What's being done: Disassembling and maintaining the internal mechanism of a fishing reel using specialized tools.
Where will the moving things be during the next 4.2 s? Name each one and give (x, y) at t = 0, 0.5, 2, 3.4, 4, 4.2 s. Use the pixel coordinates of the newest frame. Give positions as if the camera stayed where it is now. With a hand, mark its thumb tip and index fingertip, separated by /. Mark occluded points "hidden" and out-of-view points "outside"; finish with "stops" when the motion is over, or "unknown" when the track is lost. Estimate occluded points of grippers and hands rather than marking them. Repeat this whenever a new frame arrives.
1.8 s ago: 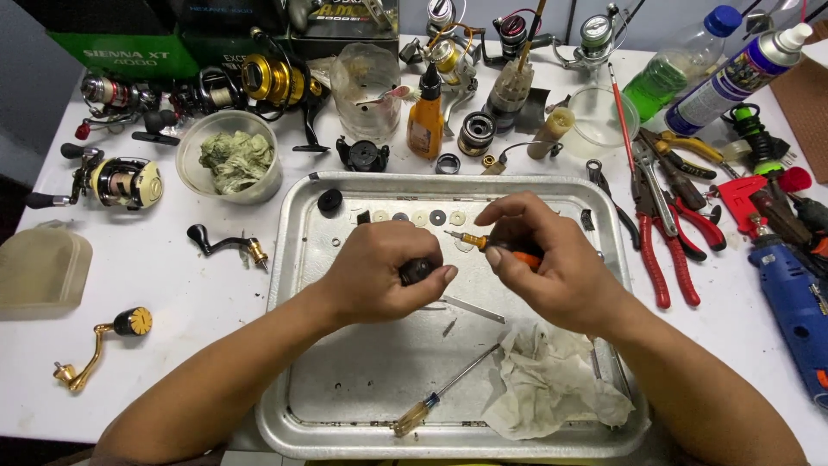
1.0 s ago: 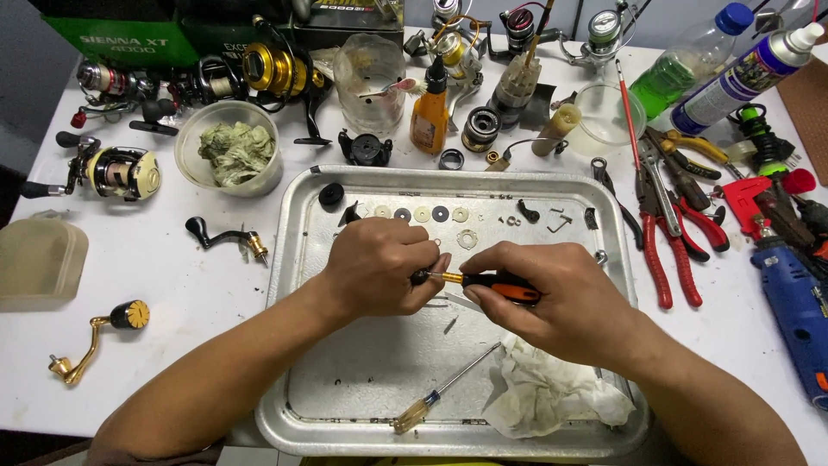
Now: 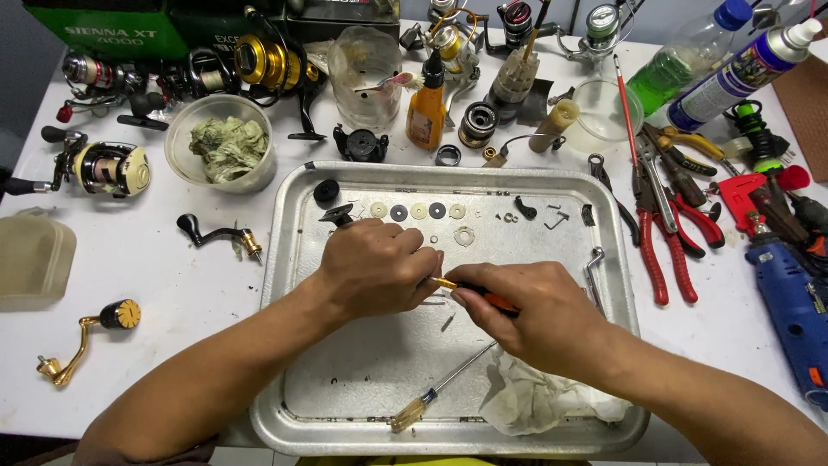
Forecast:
orange and black screwdriver: (476, 293) (473, 295) (468, 262) stops
left hand: (438, 267)/(417, 266) (437, 268)/(414, 266) (427, 247)/(406, 251) stops
right hand: (461, 293)/(443, 276) (474, 290)/(451, 285) (473, 243)/(465, 254) (455, 274)/(447, 267) (482, 241)/(463, 217) (475, 256)/(463, 226)

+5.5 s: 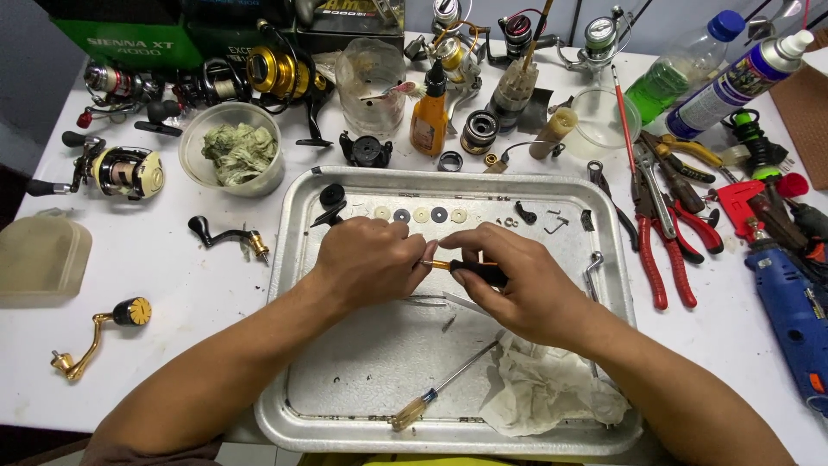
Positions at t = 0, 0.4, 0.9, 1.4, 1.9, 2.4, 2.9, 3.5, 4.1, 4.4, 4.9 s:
orange and black screwdriver: (468, 269) (466, 275) (462, 288) (456, 294) (472, 264) (487, 237) (444, 205) (460, 189) (455, 257) (464, 250) (465, 249)
dark grey fishing reel body: (379, 254) (383, 259) (385, 263) (400, 281) (400, 279) (343, 212) (335, 206) (342, 201) (408, 261) (414, 257) (416, 258)
small dark reel end cap: hidden hidden hidden hidden (407, 279) hidden hidden hidden (413, 260) (425, 244) (448, 225)
left hand: (426, 254)/(409, 253) (426, 269)/(412, 260) (428, 282)/(411, 269) (420, 295)/(393, 298) (423, 287)/(395, 297) (374, 196)/(367, 213) (372, 189)/(361, 214) (377, 190)/(368, 213) (433, 294)/(445, 194) (434, 288)/(450, 174) (424, 282)/(443, 181)
right hand: (458, 270)/(441, 243) (458, 276)/(435, 257) (456, 286)/(429, 271) (449, 295)/(429, 294) (452, 271)/(427, 262) (470, 240)/(455, 214) (442, 211)/(429, 195) (447, 198)/(435, 171) (419, 272)/(412, 240) (429, 260)/(432, 247) (436, 257)/(439, 248)

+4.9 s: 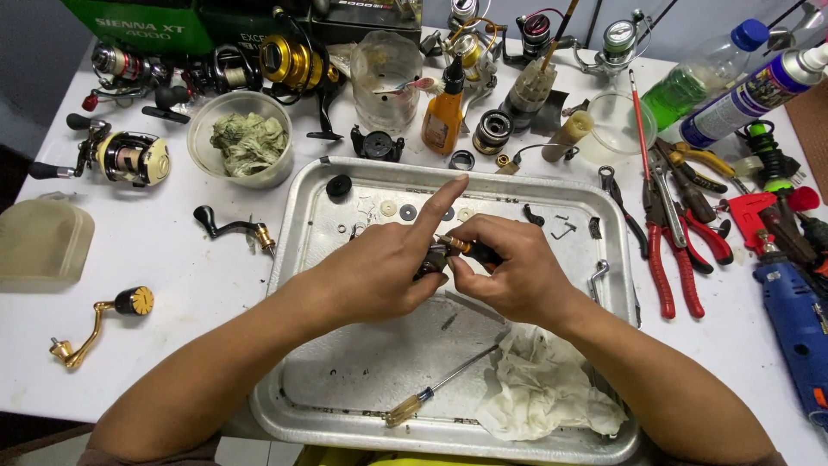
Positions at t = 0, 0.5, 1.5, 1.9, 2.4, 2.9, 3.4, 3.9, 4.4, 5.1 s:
orange and black screwdriver: (479, 251) (519, 199) (572, 188) (570, 193) (546, 188) (517, 182) (483, 175) (502, 222) (505, 221) (505, 209)
dark grey fishing reel body: (430, 259) (416, 240) (389, 182) (381, 172) (314, 132) (305, 133) (393, 175) (412, 187) (423, 220) (400, 199)
small dark reel end cap: (462, 227) (485, 209) hidden hidden hidden hidden hidden hidden hidden hidden
left hand: (436, 283)/(461, 181) (431, 268)/(442, 164) (398, 191)/(386, 101) (397, 186)/(376, 95) (326, 141)/(289, 44) (317, 143)/(280, 44) (404, 174)/(401, 133) (413, 207)/(425, 156) (443, 244)/(448, 182) (394, 188)/(377, 156)
right hand: (449, 258)/(452, 249) (494, 207)/(488, 195) (553, 196)/(555, 183) (551, 202)/(552, 190) (383, 190)/(391, 184) (381, 190)/(388, 177) (459, 175)/(460, 191) (472, 234)/(469, 226) (470, 232)/(471, 216) (465, 215)/(485, 223)

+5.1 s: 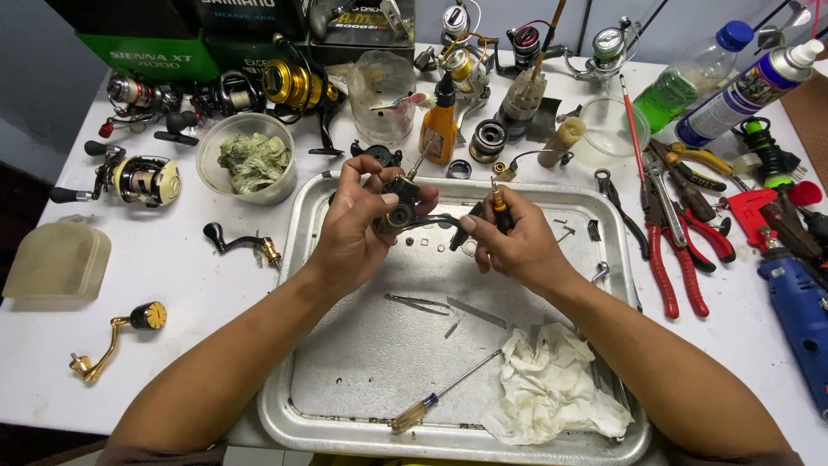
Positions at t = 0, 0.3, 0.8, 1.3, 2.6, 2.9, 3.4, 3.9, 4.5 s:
orange and black screwdriver: (501, 214) (516, 207) (533, 196) (511, 202) (475, 204) (475, 201) (440, 242) stops
dark grey fishing reel body: (399, 207) (411, 221) (433, 242) (410, 231) (356, 185) (358, 189) (370, 199) (372, 207) (379, 213)
left hand: (392, 197)/(375, 167) (398, 206)/(419, 172) (416, 200)/(469, 218) (418, 225)/(437, 170) (352, 162)/(355, 118) (357, 168)/(357, 125) (379, 183)/(381, 136) (384, 188)/(393, 153) (398, 216)/(415, 194)
right hand: (462, 220)/(482, 227) (478, 208)/(496, 214) (500, 194)/(515, 201) (492, 211)/(504, 195) (468, 204)/(460, 188) (465, 206)/(464, 180) (434, 246)/(428, 230) (425, 249)/(420, 231) (422, 244)/(415, 227)

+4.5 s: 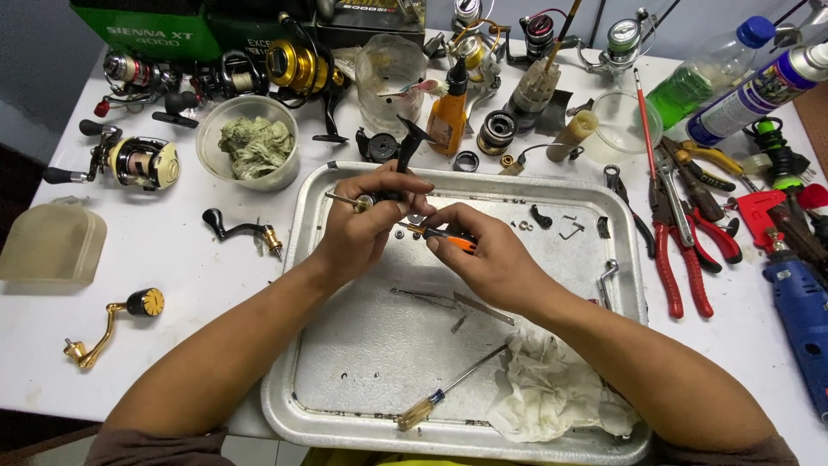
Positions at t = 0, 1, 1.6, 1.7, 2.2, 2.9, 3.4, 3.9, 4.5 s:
left hand: (407, 207)/(424, 185) (397, 207)/(397, 210) (411, 205)/(416, 205) (415, 205)/(419, 206) (412, 209)/(416, 208) (404, 195)/(406, 195) (397, 196)/(402, 193) (400, 201)/(406, 196) (403, 201)/(409, 196)
right hand: (430, 237)/(423, 218) (421, 244)/(405, 230) (443, 237)/(432, 225) (443, 232)/(434, 226) (439, 251)/(419, 234) (441, 240)/(436, 219) (429, 247)/(422, 213) (423, 246)/(419, 208) (435, 240)/(419, 208)

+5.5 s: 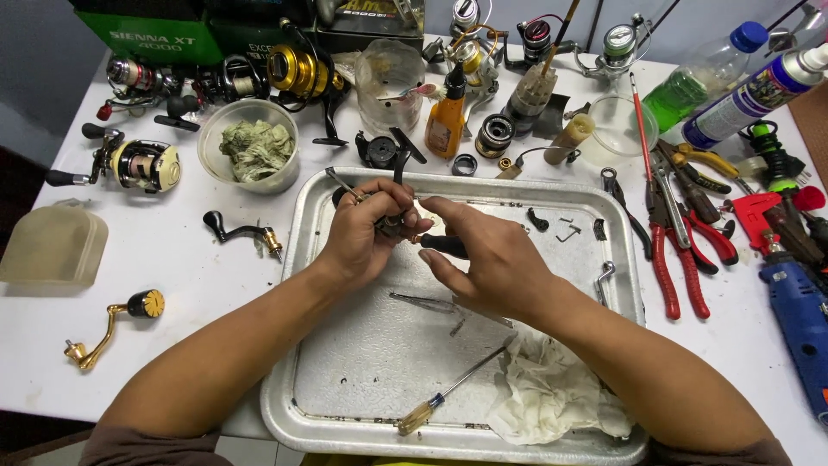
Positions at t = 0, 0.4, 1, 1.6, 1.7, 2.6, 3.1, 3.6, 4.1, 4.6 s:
orange and black screwdriver: (442, 243) (444, 249) (454, 240) (442, 252) (445, 256) (447, 258) hidden hidden hidden (446, 267)
dark grey fishing reel body: (389, 220) (390, 219) (388, 209) (399, 214) (400, 214) (404, 225) (406, 231) (412, 237) stops
left hand: (401, 204)/(409, 200) (407, 194)/(419, 188) (374, 162)/(414, 175) (378, 160)/(424, 181) (378, 159)/(424, 180) (413, 178)/(428, 198) (416, 179)/(430, 201) (427, 191)/(438, 210) (431, 192)/(441, 210) (421, 186)/(436, 210)
right hand: (426, 253)/(421, 201) (430, 260)/(421, 211) (444, 248)/(429, 199) (440, 256)/(415, 239) (440, 258)/(414, 241) (452, 263)/(421, 254) (443, 265)/(414, 243) (444, 269)/(419, 251) (438, 272)/(416, 256) (443, 275)/(418, 267)

